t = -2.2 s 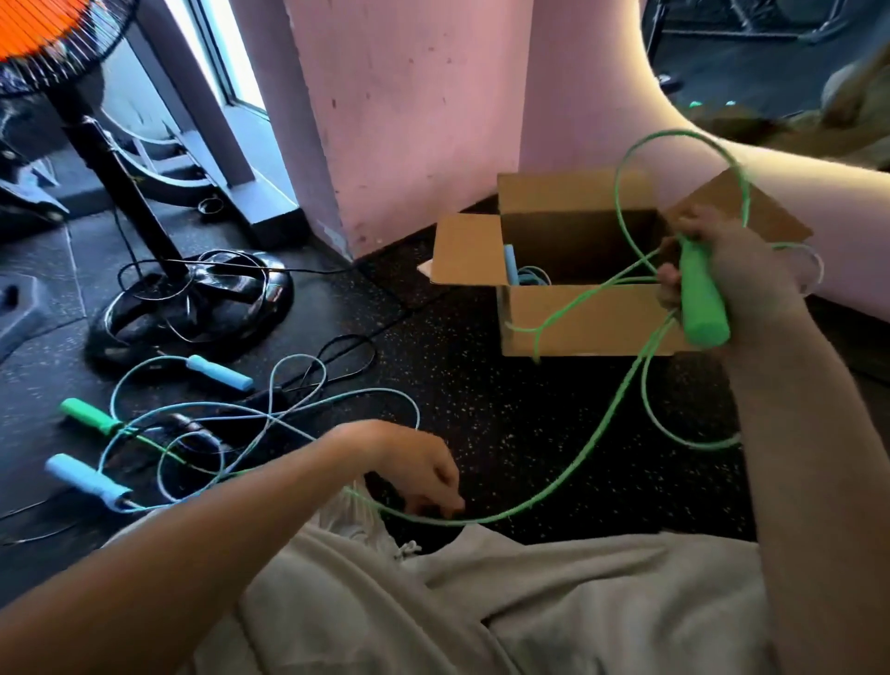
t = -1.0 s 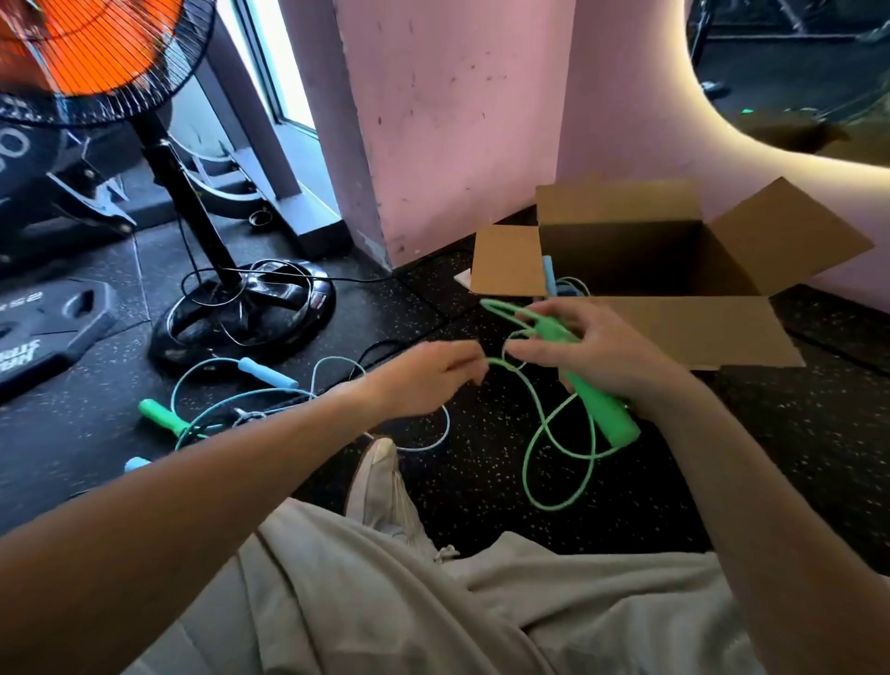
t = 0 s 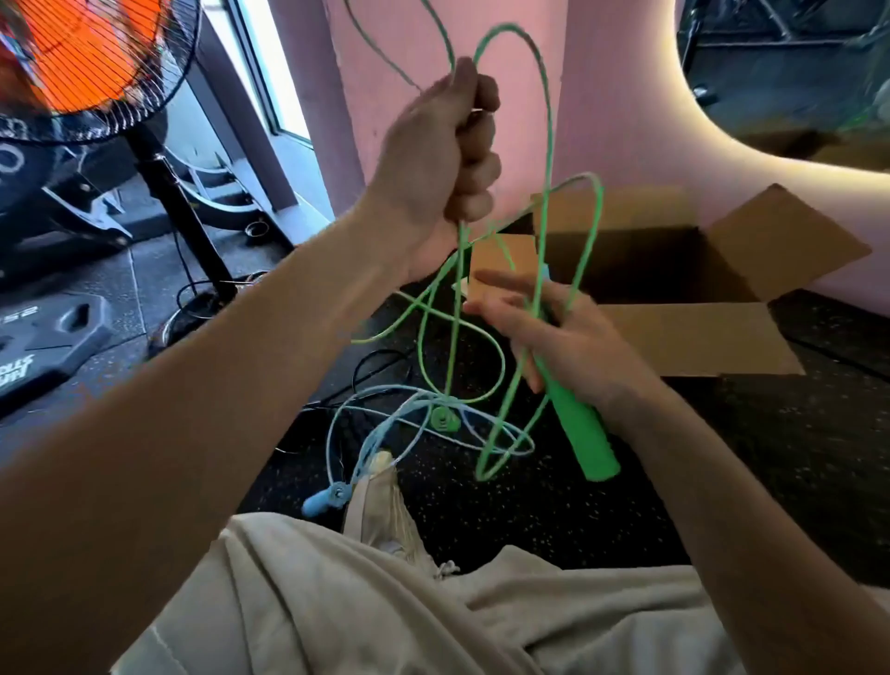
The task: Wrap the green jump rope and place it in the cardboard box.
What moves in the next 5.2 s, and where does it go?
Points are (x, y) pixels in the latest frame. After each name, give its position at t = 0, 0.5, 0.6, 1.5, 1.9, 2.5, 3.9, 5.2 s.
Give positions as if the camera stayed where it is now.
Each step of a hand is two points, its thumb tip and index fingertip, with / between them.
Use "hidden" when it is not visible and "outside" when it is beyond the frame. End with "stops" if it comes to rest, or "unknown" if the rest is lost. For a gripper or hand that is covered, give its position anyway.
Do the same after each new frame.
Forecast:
green jump rope: (526, 320) (602, 346) (611, 342) (606, 344) (582, 353) (539, 411) (479, 423) (447, 376)
light blue jump rope: (396, 431) (396, 431) (413, 490) (289, 388) stops
left hand: (465, 66)/(484, 106) (544, 412)/(527, 428) (540, 461)/(516, 495) (336, 378)/(310, 378) (540, 445)/(534, 411) (495, 333)/(502, 366) (495, 346)/(498, 431) (379, 296)/(439, 335)
right hand: (489, 301)/(477, 289) (637, 219)/(612, 244) (647, 218)/(624, 240) (627, 241)/(596, 259) (595, 260)/(569, 276) (587, 393)/(591, 368) (520, 312)/(552, 372) (476, 373)/(505, 428)

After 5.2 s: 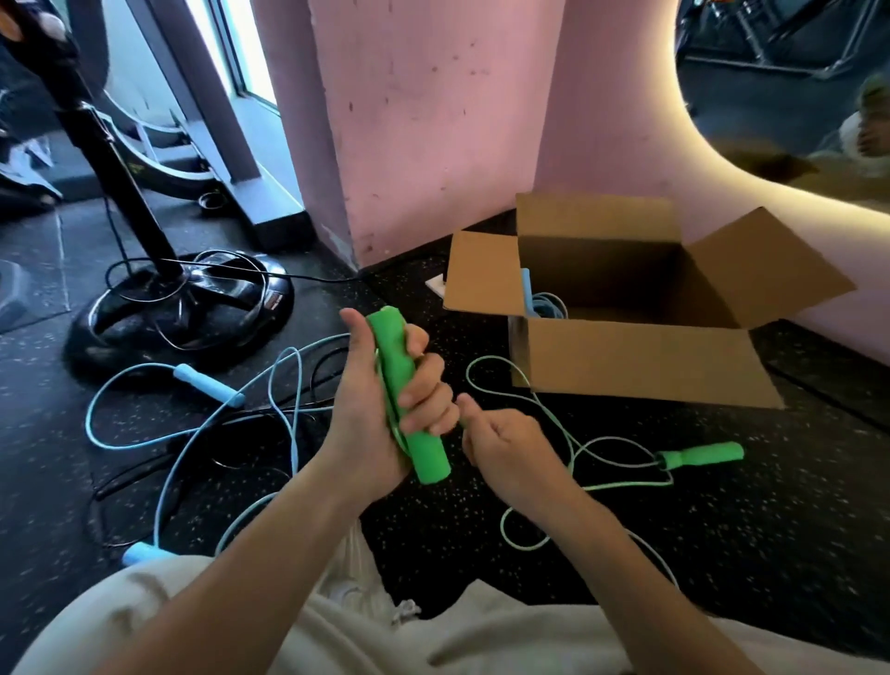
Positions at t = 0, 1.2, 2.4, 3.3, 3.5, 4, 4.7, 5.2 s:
green jump rope: (424, 404) (399, 404) (435, 442) (462, 408) (424, 417) (444, 464) (395, 410) (371, 370)
left hand: (349, 307)/(419, 360) (298, 307)/(376, 335) (447, 360)/(433, 433) (381, 306)/(390, 317) (406, 339)/(421, 353) (475, 392)/(485, 439) (346, 290)/(340, 259) (374, 309)/(335, 262)
right hand: (456, 398)/(484, 462) (415, 438)/(433, 500) (473, 424)/(496, 429) (610, 416)/(620, 440) (617, 437)/(628, 451) (475, 397)/(446, 404) (467, 409)/(455, 440) (532, 421)/(522, 445)

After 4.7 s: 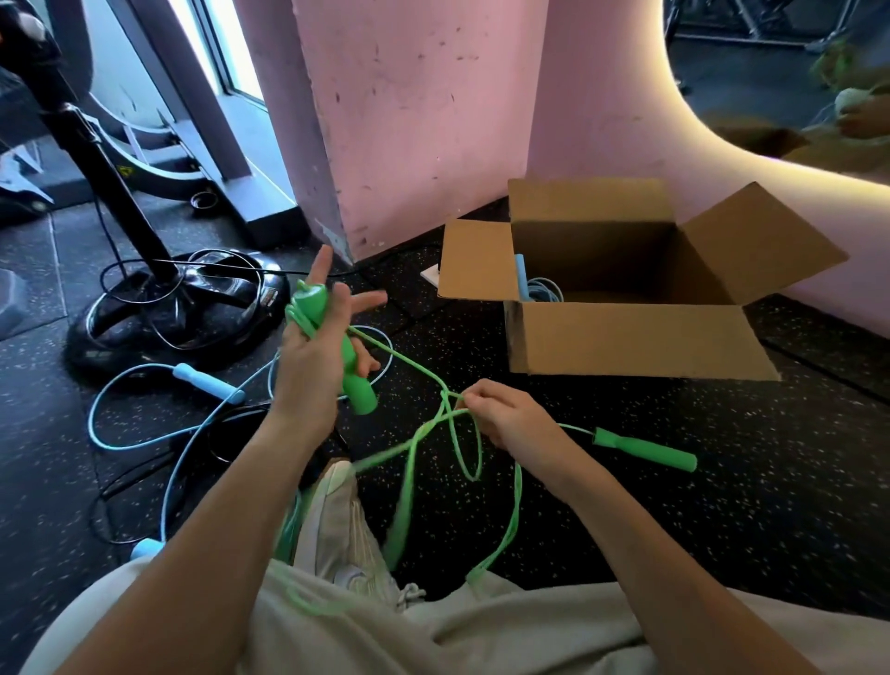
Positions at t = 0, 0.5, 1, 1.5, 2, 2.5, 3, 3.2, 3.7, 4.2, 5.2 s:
green jump rope: (389, 397) (365, 360) (327, 344) (406, 377) (434, 418) (391, 384) (433, 438) (421, 428) (435, 416) (409, 394) (403, 360)
left hand: (335, 279)/(328, 249) (364, 298)/(324, 252) (306, 290)/(268, 254) (422, 345)/(435, 346) (472, 386)/(453, 413) (330, 290)/(366, 296) (490, 417)/(456, 455) (453, 371)/(467, 403) (437, 342)/(447, 375) (457, 365)/(460, 366) (423, 339)/(433, 332)
right hand: (462, 393)/(451, 425) (528, 404)/(519, 428) (646, 435)/(645, 452) (550, 388)/(534, 371) (507, 347)/(519, 327) (405, 440)/(424, 475) (471, 403)/(490, 429) (489, 358)/(481, 416) (530, 406)/(478, 397) (486, 385)/(475, 364) (574, 319)/(588, 310)

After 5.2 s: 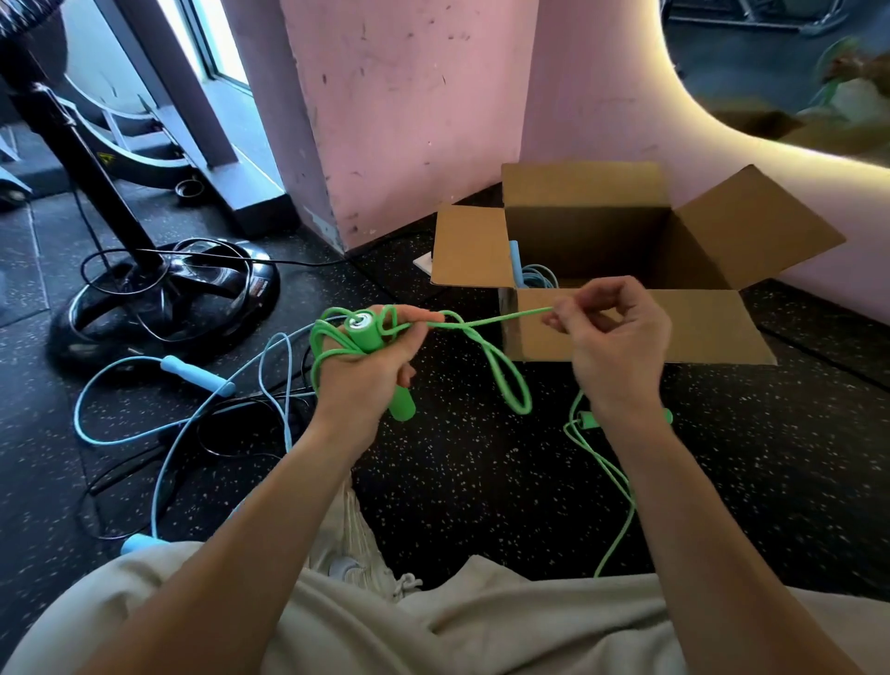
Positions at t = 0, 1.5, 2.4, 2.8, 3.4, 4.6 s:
green jump rope: (396, 348) (428, 323) (479, 149) outside outside outside
left hand: (416, 326)/(427, 318) (473, 307)/(471, 306) (568, 151)/(550, 145) outside outside outside
right hand: (571, 303)/(585, 294) (545, 240)/(554, 306) (641, 187)/(725, 227) outside outside/(831, 74) (866, 63)/(817, 109)

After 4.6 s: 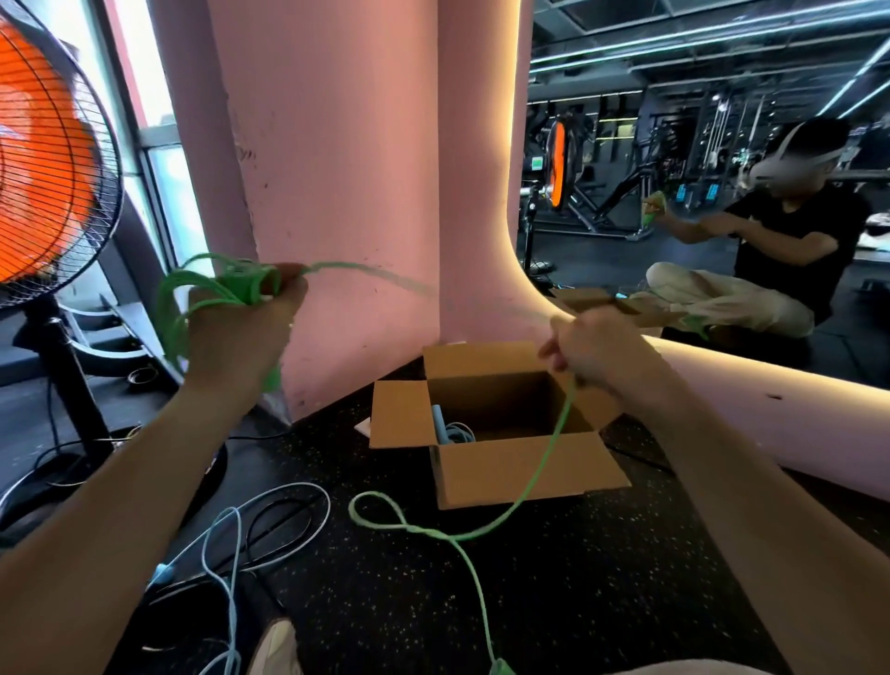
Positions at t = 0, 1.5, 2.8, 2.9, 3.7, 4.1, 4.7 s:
green jump rope: (257, 299) (355, 496) (372, 524) (378, 532) (339, 504) (361, 518) (365, 521)
left hand: (321, 280)/(313, 293) (345, 411)/(354, 430) (383, 455)/(402, 516) (381, 455)/(406, 519) (288, 437)/(324, 471) (364, 443)/(386, 504) (332, 424)/(347, 454)
right hand: (561, 335)/(554, 349) (373, 547)/(389, 581) (403, 470)/(398, 504) (426, 448)/(416, 478) (361, 538)/(356, 584) (454, 422)/(446, 444) (393, 527)/(393, 543)

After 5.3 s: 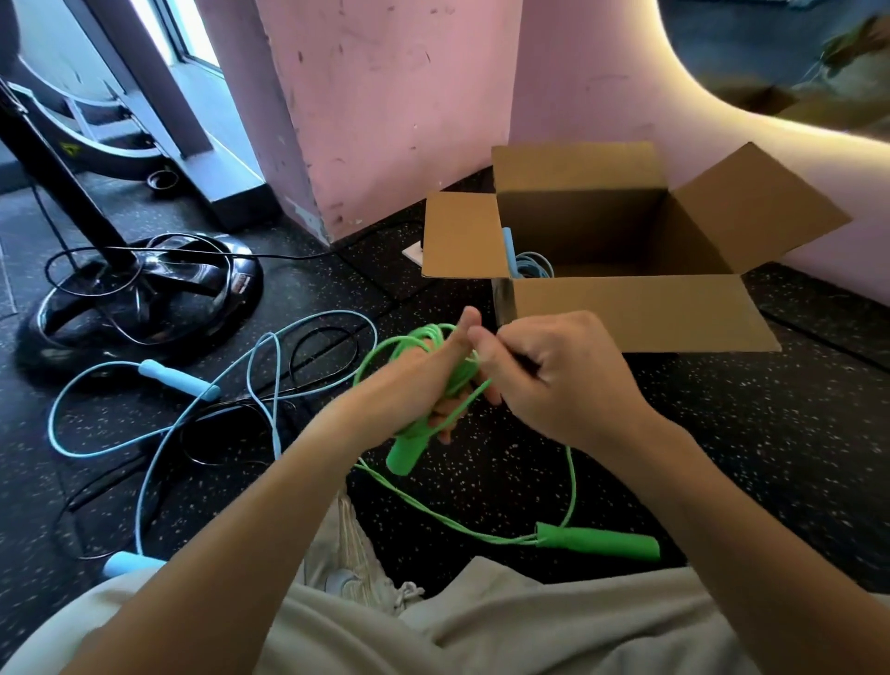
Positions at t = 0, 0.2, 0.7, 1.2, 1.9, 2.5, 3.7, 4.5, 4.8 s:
green jump rope: (434, 390) (454, 428) (480, 423) (391, 361) (449, 399) (405, 349) (395, 347) (376, 303) (394, 312)
left hand: (469, 307)/(481, 418) (540, 368)/(495, 447) (489, 305)/(533, 300) (454, 288)/(466, 320) (454, 289)/(500, 296) (389, 262)/(399, 239) (457, 331)/(447, 368) (425, 289)/(415, 311) (454, 310)/(429, 323)
right hand: (473, 325)/(503, 384) (518, 284)/(550, 359) (485, 340)/(503, 397) (433, 377)/(462, 431) (484, 319)/(497, 387) (460, 405)/(444, 425) (557, 373)/(532, 380) (635, 227)/(608, 277) (613, 238)/(600, 272)

